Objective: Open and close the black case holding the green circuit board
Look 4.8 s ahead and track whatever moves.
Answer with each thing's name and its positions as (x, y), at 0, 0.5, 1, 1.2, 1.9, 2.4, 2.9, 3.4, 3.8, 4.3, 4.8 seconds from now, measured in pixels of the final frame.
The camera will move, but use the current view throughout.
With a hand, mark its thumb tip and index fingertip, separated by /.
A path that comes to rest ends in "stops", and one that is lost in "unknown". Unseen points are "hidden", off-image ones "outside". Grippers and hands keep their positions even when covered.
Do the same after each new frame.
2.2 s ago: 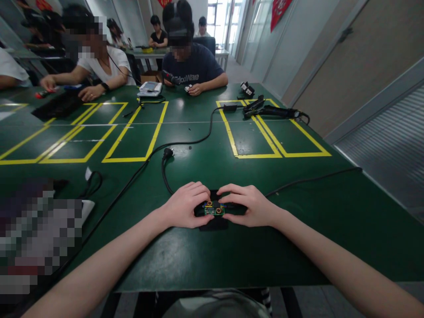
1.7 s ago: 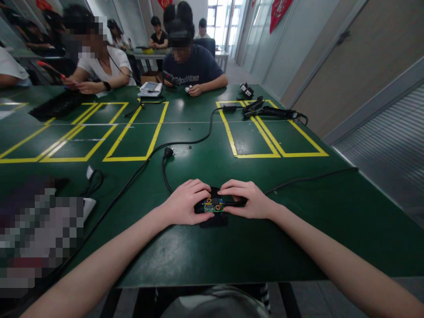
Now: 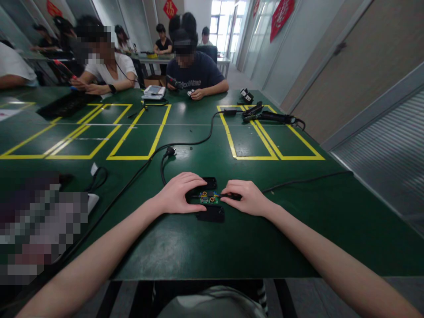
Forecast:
green circuit board with power cord: (209, 198) (209, 197) (209, 197) (209, 197) (209, 197) (210, 197) (210, 212) (211, 202) stops
left hand: (206, 211)/(207, 187) (202, 214)/(202, 189) (203, 213)/(203, 189) (202, 214)/(203, 190) (188, 198)/(186, 194) (190, 200)/(188, 199) (189, 211)/(185, 209) (195, 206)/(188, 204) (195, 206)/(191, 203) (199, 204)/(194, 206) (199, 203)/(194, 205)
right hand: (221, 198)/(222, 199) (218, 210)/(212, 184) (219, 213)/(213, 185) (219, 213)/(213, 186) (230, 201)/(230, 198) (228, 194)/(232, 199) (230, 210)/(239, 213) (227, 200)/(227, 205) (225, 199)/(225, 205) (224, 199)/(224, 204) (222, 197)/(227, 205)

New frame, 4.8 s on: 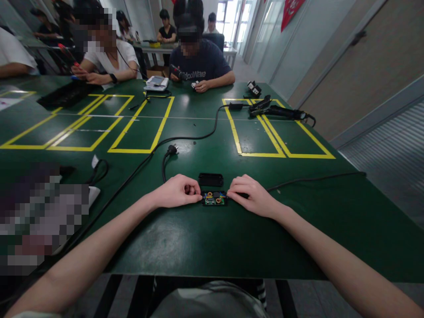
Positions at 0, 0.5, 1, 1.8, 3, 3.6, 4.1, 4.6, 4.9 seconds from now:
deep black case lid: (211, 179) (211, 179) (211, 179) (211, 179) (215, 192) stops
left hand: (202, 200)/(197, 201) (203, 196)/(197, 199) (206, 195)/(196, 199) (201, 182)/(199, 178) (195, 188)/(204, 186) (204, 196)/(204, 198) (206, 196)/(205, 196) (214, 201)/(219, 196) (216, 202)/(219, 194)
right hand: (226, 194)/(231, 202) (225, 195)/(230, 202) (223, 195)/(229, 201) (229, 184)/(227, 184) (236, 189)/(225, 190) (227, 204)/(226, 196) (226, 198)/(228, 198) (224, 200)/(229, 198) (219, 202)/(226, 197)

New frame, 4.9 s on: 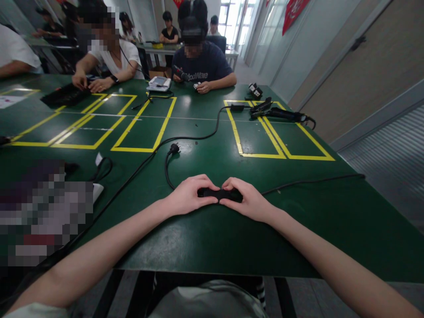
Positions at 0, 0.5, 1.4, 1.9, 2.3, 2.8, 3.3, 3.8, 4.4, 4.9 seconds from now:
shallow black case base: (219, 199) (219, 199) (216, 190) (215, 177) (223, 186) (218, 188) (219, 189) (218, 187) (309, 132) (315, 143)
deep black case lid: (219, 193) (219, 203) (216, 195) (215, 183) (223, 190) (218, 192) (219, 193) (218, 191) (307, 136) (313, 146)
left hand: (217, 201)/(220, 193) (215, 204)/(217, 196) (217, 198)/(218, 187) (212, 187)/(218, 173) (212, 187)/(227, 183) (218, 196)/(213, 184) (218, 196)/(215, 183) (218, 193)/(217, 179) (204, 176)/(209, 170) (206, 179)/(210, 174)
right hand: (220, 201)/(227, 196) (219, 206)/(217, 195) (221, 197)/(218, 188) (236, 183)/(233, 184) (226, 190)/(223, 187) (224, 194)/(222, 186) (222, 196)/(218, 187) (222, 195)/(216, 184) (308, 136)/(308, 134) (310, 146)/(313, 142)

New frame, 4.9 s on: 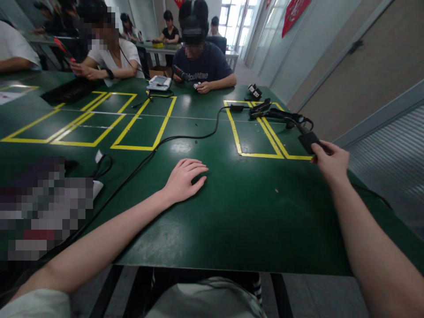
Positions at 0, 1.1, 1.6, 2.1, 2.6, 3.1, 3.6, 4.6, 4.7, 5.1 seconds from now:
green circuit board with power cord: hidden (303, 153) (301, 154) (300, 153) (301, 154) (277, 156) (295, 151) (217, 185) (216, 190) (220, 187)
shallow black case base: (311, 143) (292, 153) (293, 159) (292, 158) (291, 158) (263, 163) (264, 162) (209, 207) (208, 216) (208, 217)
deep black case lid: (310, 147) (304, 159) (303, 159) (304, 158) (305, 159) (277, 162) (283, 164) (222, 194) (219, 198) (218, 200)
left hand: (204, 177)/(209, 172) (205, 178)/(209, 175) (205, 178)/(208, 176) (205, 179)/(208, 179) (206, 179)/(208, 180) (205, 179)/(207, 180) (205, 180)/(207, 181) (207, 193)/(209, 184) (206, 198)/(206, 189) (204, 211)/(200, 208)
right hand: (307, 146)/(310, 142) (292, 160)/(304, 150) (308, 155)/(309, 153) (300, 158)/(304, 156) (299, 156)/(302, 156) (270, 158)/(272, 155) (283, 150)/(287, 151) (215, 197)/(214, 183) (213, 202)/(212, 187) (222, 191)/(218, 185)

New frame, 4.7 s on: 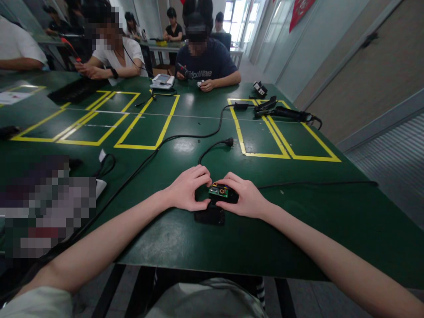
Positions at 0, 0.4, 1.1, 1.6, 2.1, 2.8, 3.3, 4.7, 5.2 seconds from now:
green circuit board with power cord: (219, 190) (223, 187) (214, 208) (213, 220) (213, 191) (216, 176) (215, 178) (209, 191) (210, 187)
shallow black case base: (210, 216) (210, 217) (211, 224) (211, 224) (203, 193) (207, 192) (210, 196) (209, 197) (209, 190)
deep black case lid: (221, 199) (220, 201) (202, 173) (207, 181) (211, 169) (210, 166) stops
left hand: (208, 199)/(208, 189) (206, 211)/(202, 208) (206, 170)/(204, 172) (211, 195)/(207, 188) (209, 199)/(207, 189) (204, 193)/(206, 175) (206, 195)/(209, 171) (191, 187)/(187, 188) (195, 183)/(194, 185)
right hand: (215, 203)/(214, 187) (224, 192)/(220, 185) (215, 218)/(210, 207) (216, 230)/(211, 218) (213, 198)/(212, 185) (217, 180)/(226, 179) (223, 180)/(222, 179) (225, 190)/(230, 195) (227, 186)/(221, 188)

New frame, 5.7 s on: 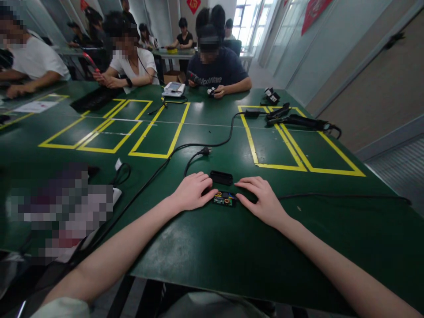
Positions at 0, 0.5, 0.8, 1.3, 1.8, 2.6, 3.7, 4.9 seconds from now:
deep black case lid: (221, 178) (221, 178) (221, 178) (221, 178) (221, 178) (221, 178) (224, 183) (223, 188)
left hand: (217, 189)/(209, 193) (214, 189)/(205, 197) (213, 189)/(204, 198) (213, 187)/(201, 197) (214, 184)/(203, 195) (220, 194)/(216, 181) (218, 205)/(215, 185) (217, 204)/(216, 184)
right hand: (237, 194)/(233, 188) (236, 195)/(243, 205) (235, 195)/(237, 205) (232, 193)/(235, 202) (231, 190)/(230, 197) (229, 184)/(227, 173) (232, 186)/(225, 179) (231, 193)/(233, 192)

